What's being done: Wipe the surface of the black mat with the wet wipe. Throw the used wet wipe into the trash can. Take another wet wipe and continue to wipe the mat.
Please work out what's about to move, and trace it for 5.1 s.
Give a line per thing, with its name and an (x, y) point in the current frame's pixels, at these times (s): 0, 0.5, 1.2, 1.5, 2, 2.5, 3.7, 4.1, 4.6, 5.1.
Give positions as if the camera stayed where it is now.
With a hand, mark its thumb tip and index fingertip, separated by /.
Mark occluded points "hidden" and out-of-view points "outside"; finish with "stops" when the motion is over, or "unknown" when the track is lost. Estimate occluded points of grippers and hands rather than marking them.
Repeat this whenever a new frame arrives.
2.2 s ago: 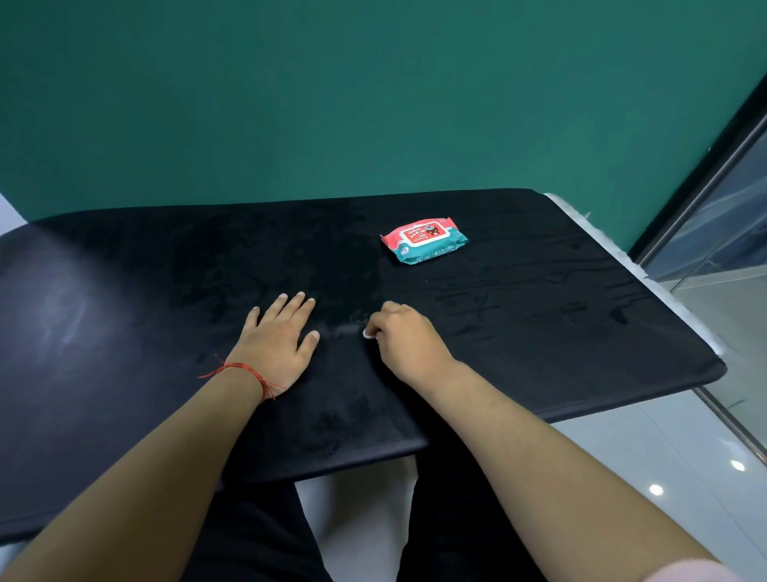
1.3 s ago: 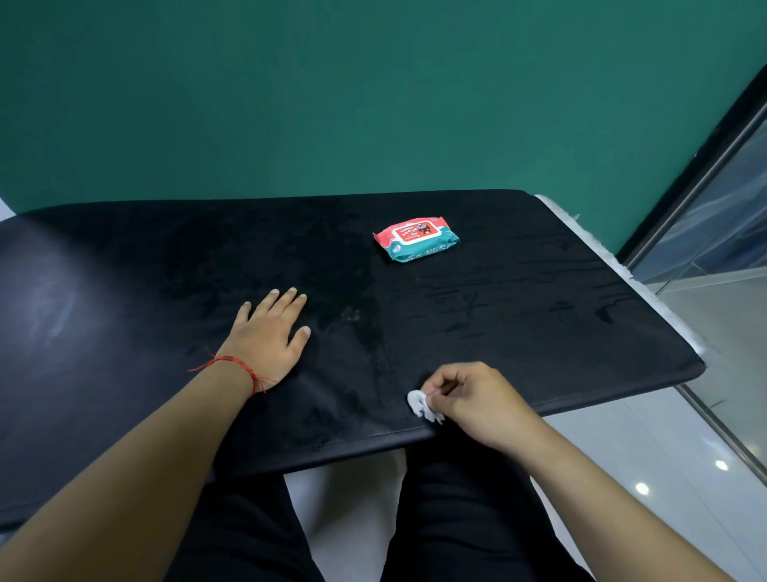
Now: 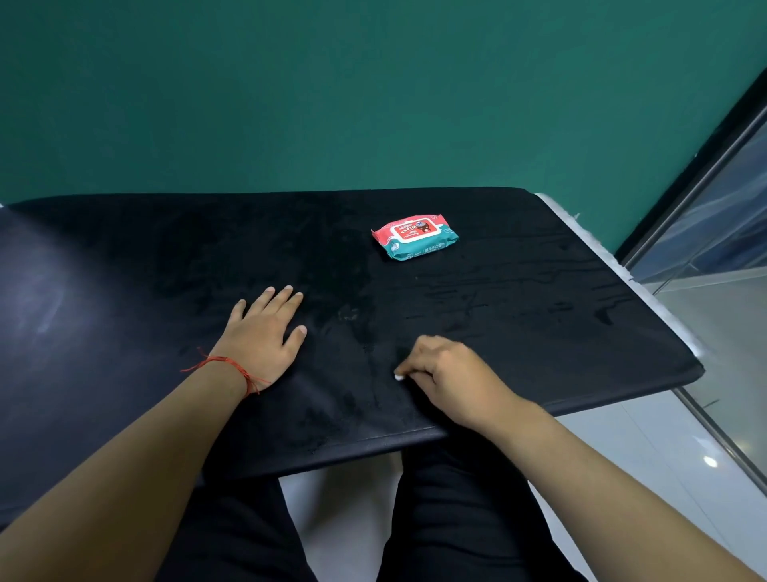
small crumpled white wet wipe: (399, 377) (388, 361) (362, 290) (323, 309) (103, 387) outside hidden hidden hidden hidden
pink and teal wet wipes pack: (415, 236) (415, 236) (415, 236) (415, 236) (415, 236) (415, 236) (415, 236) (415, 236) (420, 243) (409, 252)
left hand: (299, 323)/(296, 290) (299, 323)/(296, 289) (300, 322)/(297, 290) (304, 323)/(307, 287) (94, 379)/(102, 383) outside (46, 435)/(16, 384) (328, 271)/(316, 237) (428, 232)/(413, 214) (428, 238)/(416, 219)
right hand: (413, 375)/(397, 376) (400, 363)/(384, 363) (370, 293)/(361, 290) (325, 309)/(317, 298) (108, 412)/(105, 381) outside (131, 394)/(108, 371) (378, 263)/(374, 245) (442, 232)/(438, 219) (443, 223)/(436, 217)

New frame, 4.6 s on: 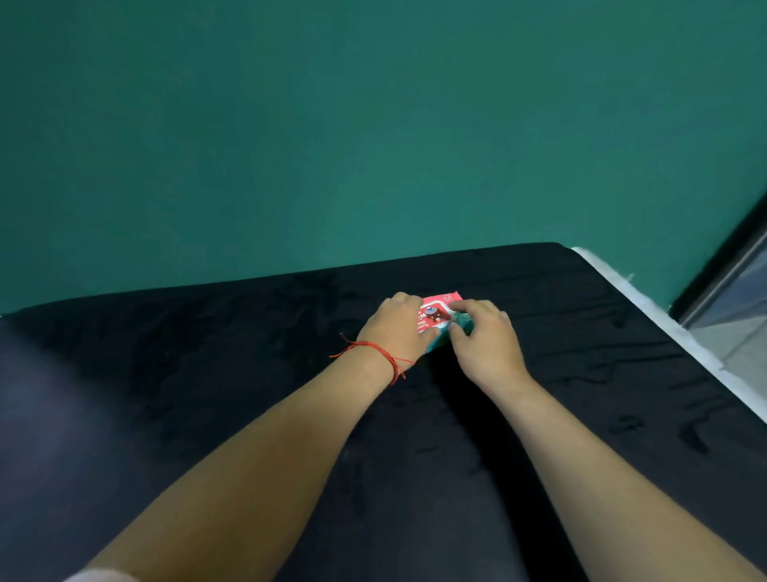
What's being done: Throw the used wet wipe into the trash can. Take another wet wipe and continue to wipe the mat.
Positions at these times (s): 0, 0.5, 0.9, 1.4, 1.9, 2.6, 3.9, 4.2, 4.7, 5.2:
pink and teal wet wipes pack: (437, 318) (426, 327) (426, 321) (426, 327) (422, 323) (428, 348) (422, 347) (423, 349) (427, 346) (418, 338)
left hand: (438, 327)/(420, 302) (439, 332)/(425, 306) (434, 333)/(427, 343) (428, 323)/(425, 311) (413, 326)/(415, 309) (438, 336)/(422, 334) (412, 315)/(416, 326) (425, 320)/(419, 326) (414, 313)/(412, 313) (377, 270)/(376, 279)
right hand: (456, 325)/(451, 307) (457, 311)/(448, 302) (458, 304)/(440, 326) (441, 337)/(439, 306) (447, 328)/(451, 302) (455, 322)/(446, 321) (441, 332)/(434, 314) stops

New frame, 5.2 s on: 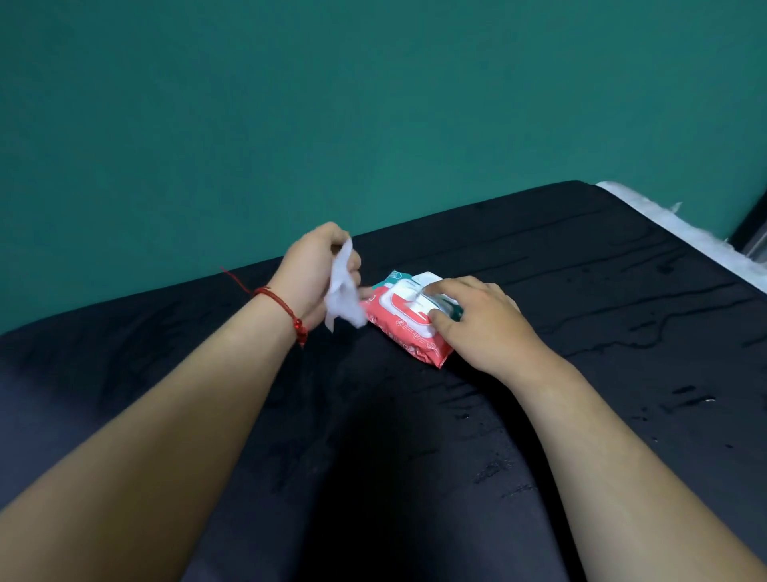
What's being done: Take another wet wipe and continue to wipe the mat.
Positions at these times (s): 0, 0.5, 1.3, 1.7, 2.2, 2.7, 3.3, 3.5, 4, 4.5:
pink and teal wet wipes pack: (410, 317) (411, 316) (399, 319) (392, 314) (157, 398) outside outside stops
white wet wipe sheet: (343, 288) (358, 392) (332, 397) (310, 422) (87, 537) outside outside outside hidden outside
left hand: (347, 241)/(345, 252) (403, 318)/(429, 306) (339, 330)/(357, 331) (312, 353)/(325, 351) (71, 492)/(88, 452) outside outside outside unknown
right hand: (435, 308)/(429, 286) (446, 295)/(426, 287) (414, 299)/(404, 288) (388, 347)/(400, 294) (151, 436)/(159, 374) (3, 506)/(8, 496) outside outside unknown

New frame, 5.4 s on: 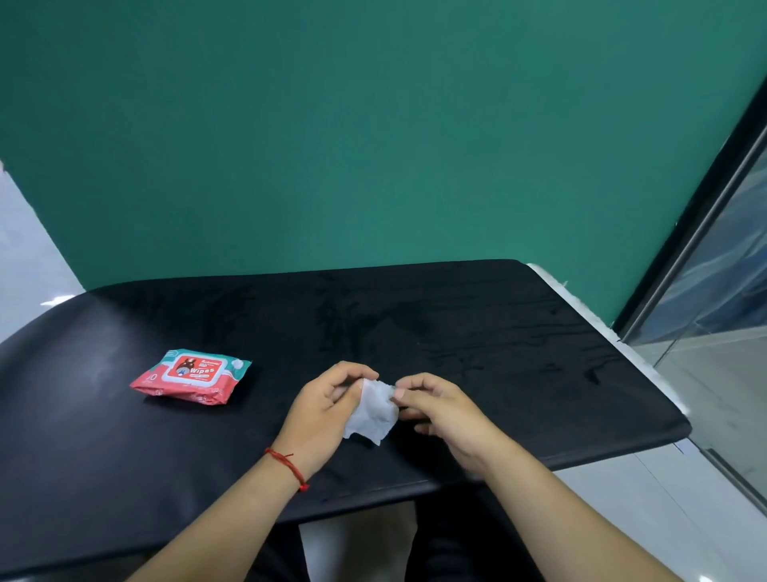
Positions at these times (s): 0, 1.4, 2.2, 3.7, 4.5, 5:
white wet wipe sheet: (373, 412) (395, 419) (405, 425) (383, 441) (368, 440) (345, 444)
left hand: (357, 388)/(375, 380) (387, 423)/(385, 399) (374, 413)/(392, 413) (286, 405)/(293, 397) stops
right hand: (398, 394)/(396, 391) (410, 398)/(405, 402) (428, 415)/(422, 408) (382, 453)/(388, 441) (378, 433)/(379, 437) (351, 435)/(359, 440)

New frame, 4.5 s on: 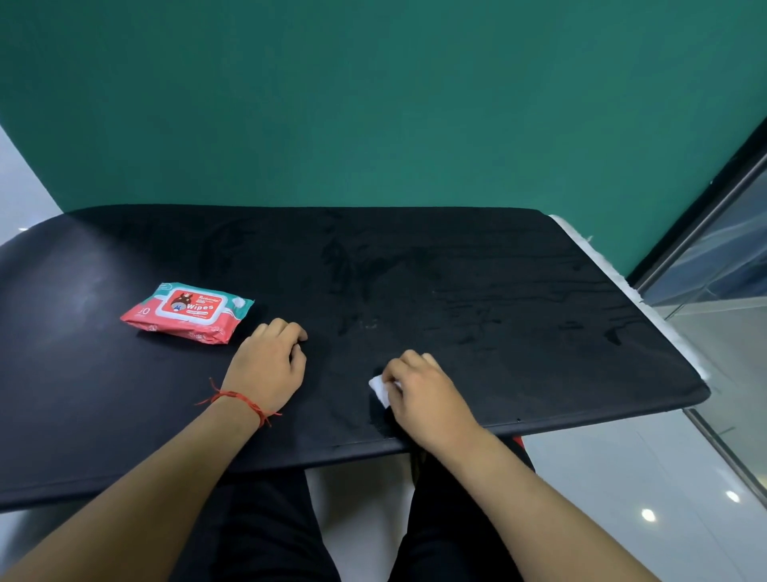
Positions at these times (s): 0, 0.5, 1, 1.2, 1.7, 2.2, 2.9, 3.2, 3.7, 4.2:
white wet wipe sheet: (381, 389) (357, 392) (347, 359) (384, 324) (370, 308) (351, 308) (346, 290) (384, 283) (352, 262) (351, 274)
left hand: (294, 347)/(301, 340) (293, 349)/(301, 341) (308, 312)/(309, 317) (307, 313)/(308, 319) (306, 313)/(307, 318) (309, 305)/(309, 311) (312, 283)/(303, 268) stops
right hand: (392, 382)/(392, 386) (364, 383)/(372, 388) (360, 352)/(361, 358) (392, 315)/(401, 330) (375, 298)/(385, 313) (353, 302)/(358, 304) (350, 282)/(354, 286) (394, 275)/(397, 286) (359, 253)/(360, 256) (356, 267)/(360, 272)

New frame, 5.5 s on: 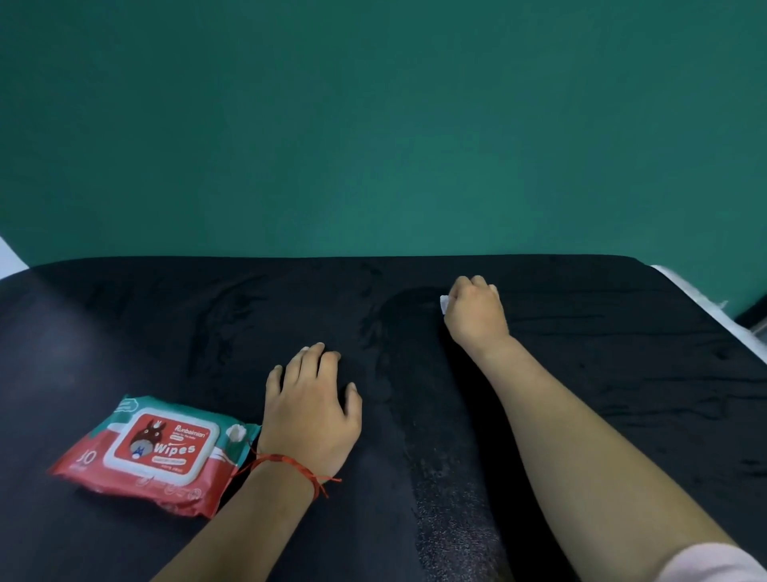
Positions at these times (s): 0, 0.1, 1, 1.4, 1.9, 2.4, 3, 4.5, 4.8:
white wet wipe sheet: (445, 305) (439, 308) (423, 304) (407, 264) (403, 284) (382, 260) (427, 272) (476, 283) (445, 289)
right hand: (449, 295)/(458, 300) (444, 298)/(453, 302) (434, 295)/(433, 301) (409, 259)/(418, 259) (409, 276)/(412, 279) (387, 255)/(391, 257) (431, 266)/(436, 273) (478, 277)/(489, 285) (456, 283)/(454, 289)

